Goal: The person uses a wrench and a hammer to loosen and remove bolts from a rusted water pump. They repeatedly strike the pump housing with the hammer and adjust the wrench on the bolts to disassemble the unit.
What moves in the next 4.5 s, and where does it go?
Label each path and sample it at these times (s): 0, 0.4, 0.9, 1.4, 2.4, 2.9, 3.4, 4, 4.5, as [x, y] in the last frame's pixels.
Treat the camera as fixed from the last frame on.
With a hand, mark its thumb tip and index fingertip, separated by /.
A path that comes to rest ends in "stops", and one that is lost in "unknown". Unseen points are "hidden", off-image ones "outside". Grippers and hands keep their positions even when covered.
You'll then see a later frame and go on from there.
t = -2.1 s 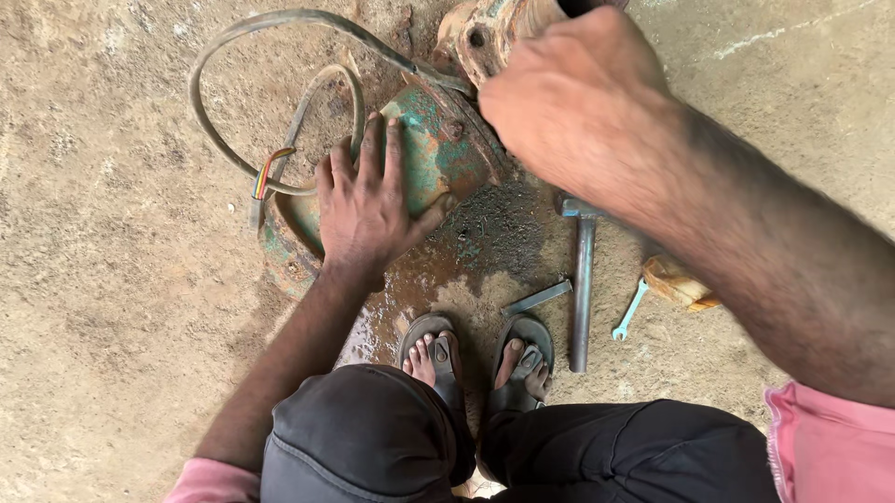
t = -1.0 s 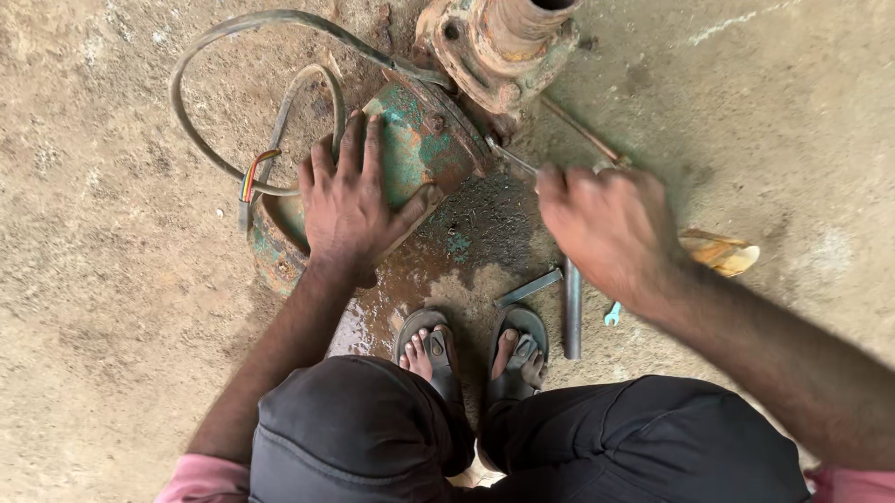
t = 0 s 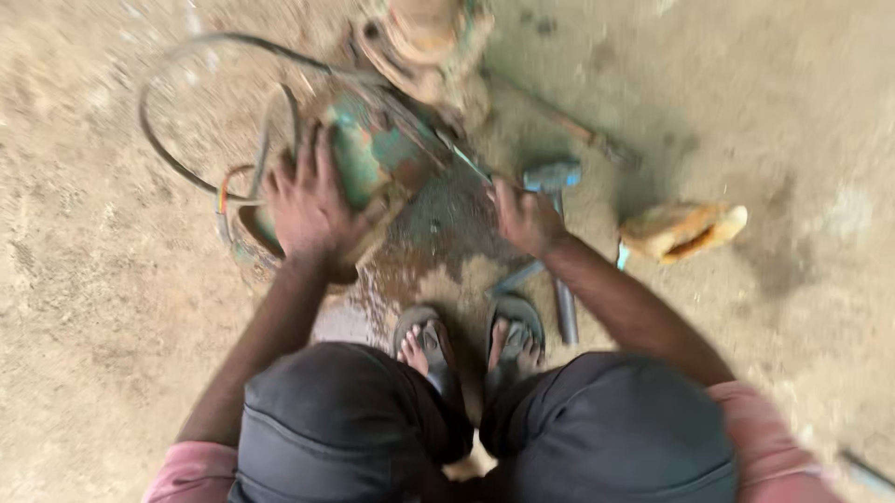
large open-ended wrench: [477, 170] [496, 201] [416, 144] [371, 158] [478, 140] [589, 178] [599, 179] [562, 187] [562, 187]
small open-ended wrench: [622, 256] [622, 256] [622, 256] [622, 256] [622, 256] [622, 256] [622, 256] [609, 270] [526, 189]
left hand: [389, 198]/[323, 129] [383, 197]/[316, 123] [387, 192]/[315, 127] [396, 199]/[327, 130] [377, 204]/[303, 139] [374, 199]/[309, 133] [377, 196]/[311, 133] [379, 214]/[318, 139] [391, 202]/[321, 135]
right hand: [473, 183]/[476, 158] [506, 212]/[504, 175] [512, 127]/[515, 125] [517, 183]/[498, 169] [466, 168]/[457, 146] [585, 209]/[591, 193] [584, 237]/[600, 194] [598, 292]/[618, 280] [549, 228]/[549, 224]

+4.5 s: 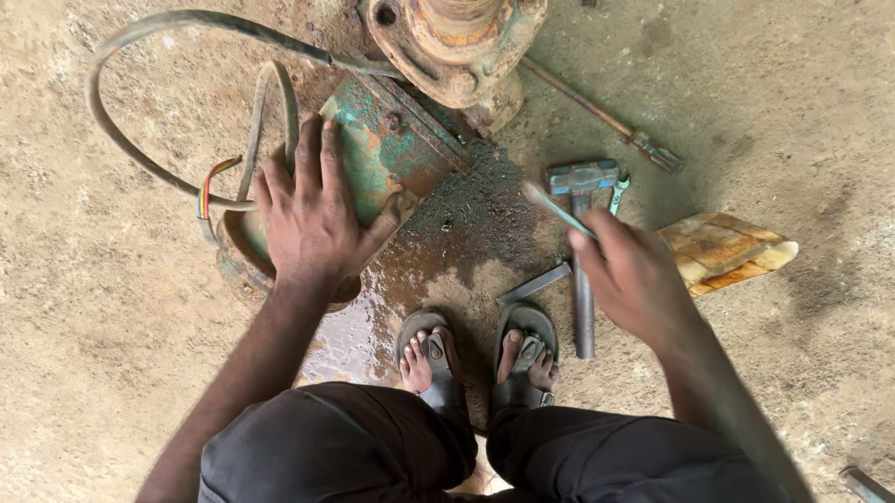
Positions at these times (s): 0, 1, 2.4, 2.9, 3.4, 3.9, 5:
small open-ended wrench: [566, 218] [483, 161] [479, 169] [506, 178] [531, 174] [478, 143] [472, 142]
right hand: [581, 242]/[582, 234] [501, 184]/[503, 162] [468, 148]/[477, 127] [477, 149]/[488, 157] [550, 162]/[544, 149] [511, 128]/[496, 119] [511, 153]/[509, 141]

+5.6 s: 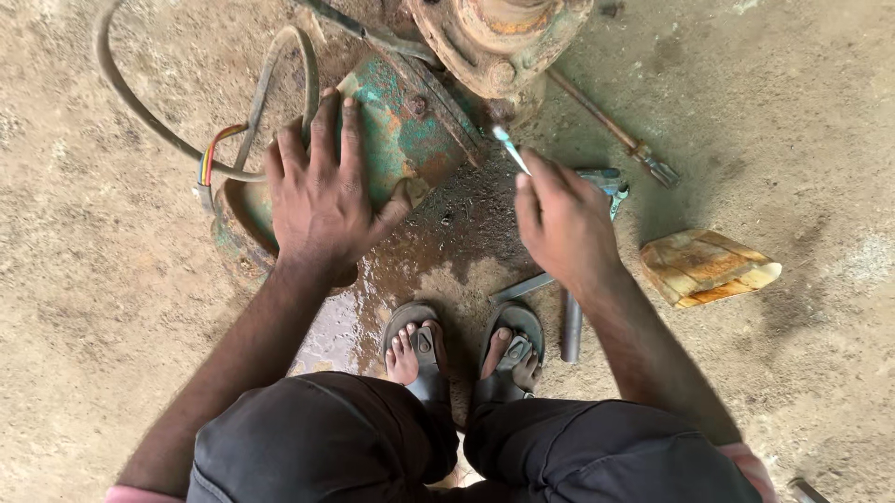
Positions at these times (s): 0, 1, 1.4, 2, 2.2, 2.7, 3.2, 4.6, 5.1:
small open-ended wrench: [513, 152] [489, 145] [489, 138] [535, 150] [504, 131] [501, 129] [498, 126] [485, 150] [528, 158]
left hand: [413, 183]/[342, 94] [407, 188]/[338, 102] [404, 178]/[335, 95] [406, 181]/[341, 98] [412, 179]/[347, 94] [415, 183]/[350, 97] [415, 174]/[349, 92] [391, 181]/[334, 98] [381, 183]/[323, 104]
right hand: [517, 176]/[517, 151] [481, 142]/[485, 120] [457, 135]/[476, 111] [538, 168]/[540, 144] [539, 131]/[524, 124] [507, 120]/[497, 106] [522, 137]/[527, 135] [479, 143]/[489, 108] [525, 153]/[531, 137]

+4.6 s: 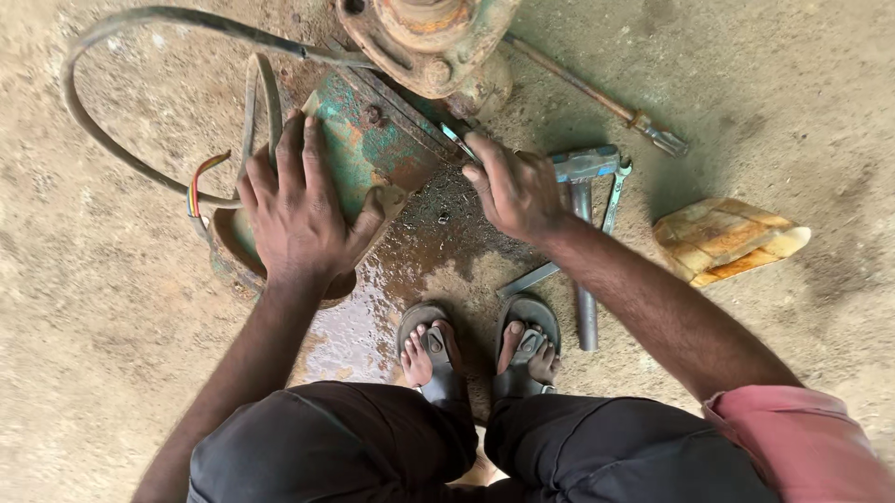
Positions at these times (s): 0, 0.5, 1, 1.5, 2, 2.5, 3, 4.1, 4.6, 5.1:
small open-ended wrench: [460, 144] [516, 145] [519, 233] stops
blue-headed hammer: [582, 210] [582, 210] [599, 232] [594, 235] [604, 246] [598, 248] [598, 249] [719, 224] [641, 245] [659, 267]
flat steel chisel: [529, 279] [529, 279] [529, 279] [560, 270] [488, 247] [433, 140] [444, 137] [474, 152] [460, 146] [441, 118]
left hand: [373, 188]/[303, 114] [366, 190]/[298, 121] [342, 193]/[325, 172] [555, 274]/[561, 242] [498, 260]/[500, 248] [461, 158]/[461, 122] [464, 147]/[462, 101] [465, 156]/[479, 109] [472, 143]/[478, 129] [465, 132]/[466, 114]
right hand: [444, 140]/[449, 102] [502, 142]/[510, 123] [570, 221]/[576, 207] [571, 241]/[596, 221] [587, 255]/[601, 233] [580, 253]/[592, 236] [581, 254]/[593, 237] [665, 250]/[675, 243] [595, 277]/[608, 246] [607, 285]/[624, 236]

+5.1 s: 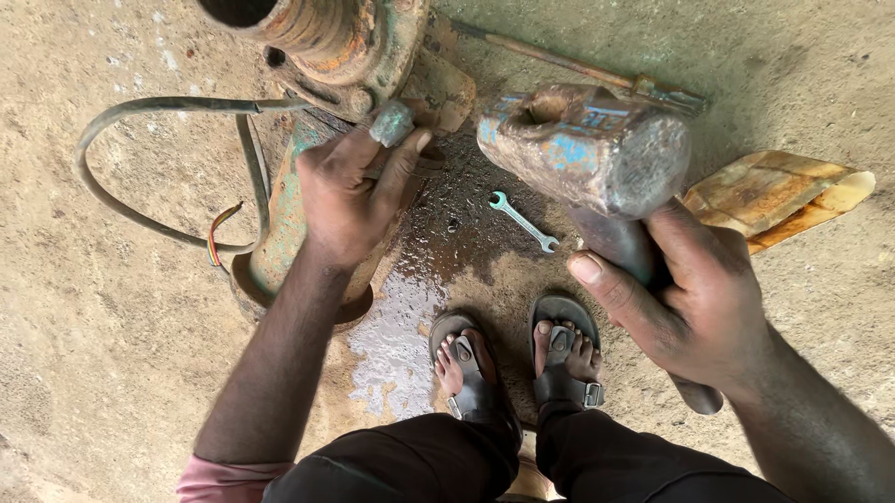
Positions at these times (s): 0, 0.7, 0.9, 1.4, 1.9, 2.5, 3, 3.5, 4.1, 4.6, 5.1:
blue-headed hammer: [620, 245] [652, 227] [854, 149] [616, 199] [647, 219] [675, 224] [677, 225] [630, 233] [646, 241] [797, 265] [650, 235]
flat steel chisel: [392, 126] [413, 110] [433, 103] [432, 120] [444, 121] [489, 154] [487, 146] [480, 152] [479, 157] [480, 149] [487, 163]
left hand: [422, 134]/[420, 115] [429, 132]/[422, 104] [434, 128]/[426, 100] [436, 132]/[436, 98] [440, 128]/[451, 93] [506, 235]/[515, 131] [501, 164]/[503, 112] [497, 152]/[501, 121] [494, 175]/[501, 133] [486, 165]/[494, 119] [500, 172]/[513, 139]
right hand: [584, 269]/[600, 212] [620, 259]/[652, 212] [731, 201]/[755, 196] [571, 215]/[577, 170] [609, 234]/[619, 189] [637, 231]/[650, 201] [647, 235]/[659, 210] [594, 243]/[613, 227] [609, 244]/[632, 236] [670, 226]/[699, 211] [608, 241]/[633, 241]

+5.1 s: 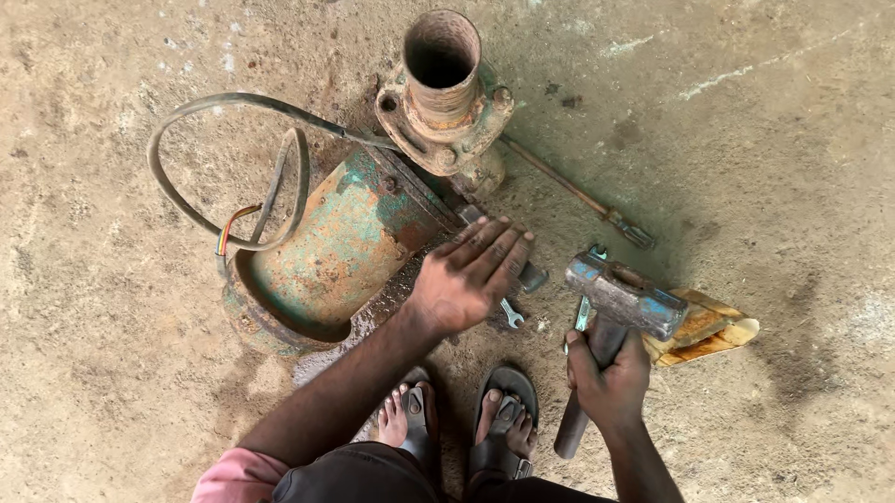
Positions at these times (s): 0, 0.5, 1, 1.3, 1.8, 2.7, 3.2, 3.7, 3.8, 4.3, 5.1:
blue-headed hammer: [606, 340] [623, 347] [672, 357] [775, 398] [622, 339] [633, 359] [582, 338] [590, 339] [591, 339] [654, 357] [603, 338]
flat steel chisel: [502, 246] [496, 233] [498, 234] [498, 232] [499, 244] [493, 236] [497, 247] [485, 243] [486, 240] stops
left hand: [509, 256]/[528, 234] [505, 245]/[518, 214] [510, 252]/[520, 221] [509, 245]/[521, 215] [514, 248]/[527, 232] [501, 249]/[514, 221] [511, 268]/[521, 242] [501, 258]/[512, 237] [499, 257]/[513, 231] [500, 242]/[517, 215] [495, 244]/[511, 220]
right hand: [571, 337]/[591, 342] [592, 342]/[610, 357] [629, 342]/[646, 343] [720, 379]/[736, 374] [587, 335]/[608, 346] [587, 340]/[601, 331] [555, 337]/[565, 338] [563, 332]/[577, 332] [564, 333]/[577, 333] [598, 337]/[607, 331] [574, 330]/[589, 328]

